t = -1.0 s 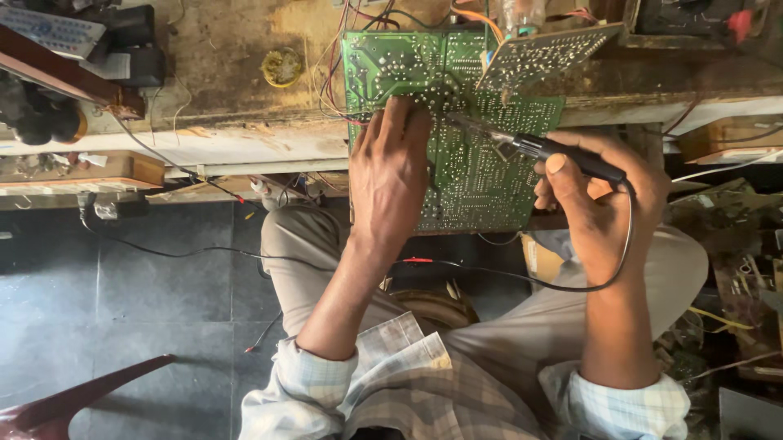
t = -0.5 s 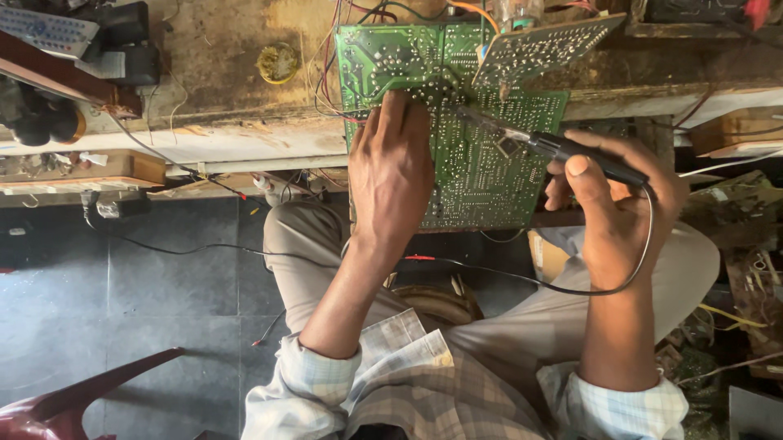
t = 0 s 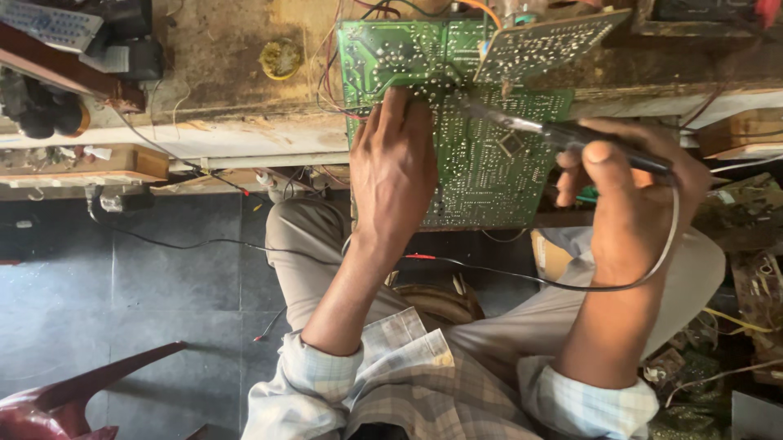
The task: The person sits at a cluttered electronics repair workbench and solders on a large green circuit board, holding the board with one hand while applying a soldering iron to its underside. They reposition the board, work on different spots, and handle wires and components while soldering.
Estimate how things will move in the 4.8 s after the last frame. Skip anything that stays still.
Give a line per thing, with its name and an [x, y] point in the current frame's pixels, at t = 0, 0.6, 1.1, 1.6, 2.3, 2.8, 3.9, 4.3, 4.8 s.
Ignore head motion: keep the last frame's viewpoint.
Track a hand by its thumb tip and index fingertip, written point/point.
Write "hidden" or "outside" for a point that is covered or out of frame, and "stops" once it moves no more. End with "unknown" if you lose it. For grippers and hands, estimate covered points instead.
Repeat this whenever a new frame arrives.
black-handled soldering iron: [563, 132] [572, 145] [561, 148] [568, 147] [565, 149] [540, 148] [533, 143] [542, 122] [547, 111]
thin red wire: [350, 112] [376, 111] [382, 107] [377, 122] stops
left hand: [421, 133]/[423, 118] [384, 137]/[384, 119] [370, 110]/[371, 90] [391, 139]/[391, 134] [433, 135]/[428, 127] [434, 132]/[428, 126] [434, 134]/[432, 132] [436, 133]/[432, 131] [436, 134]/[432, 142]
right hand: [596, 146]/[590, 133] [616, 157]/[609, 150] [603, 165]/[597, 151] [611, 162]/[604, 151] [604, 160]/[597, 148] [574, 163]/[570, 151] [557, 155]/[564, 134] [570, 132]/[565, 104] [575, 119]/[566, 95]

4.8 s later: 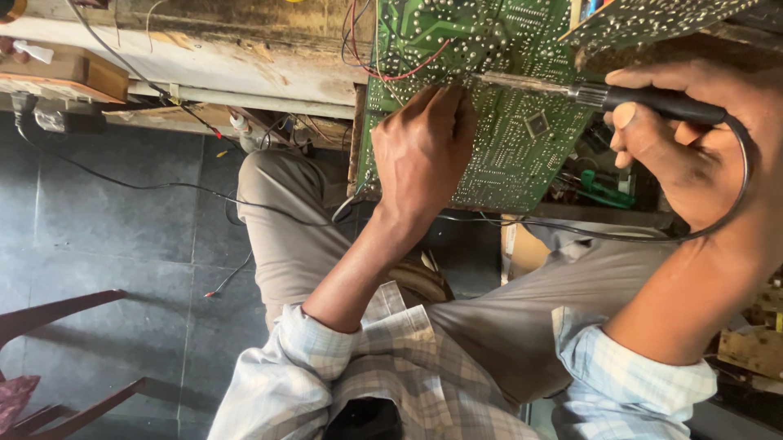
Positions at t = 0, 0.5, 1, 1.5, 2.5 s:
black-handled soldering iron: [596, 94] [587, 113] [585, 119] [583, 116] [606, 155]
right hand: [624, 107]/[621, 79] [611, 130]/[616, 99] [608, 135]/[614, 111] [610, 126]/[615, 101] [638, 178]/[636, 160]

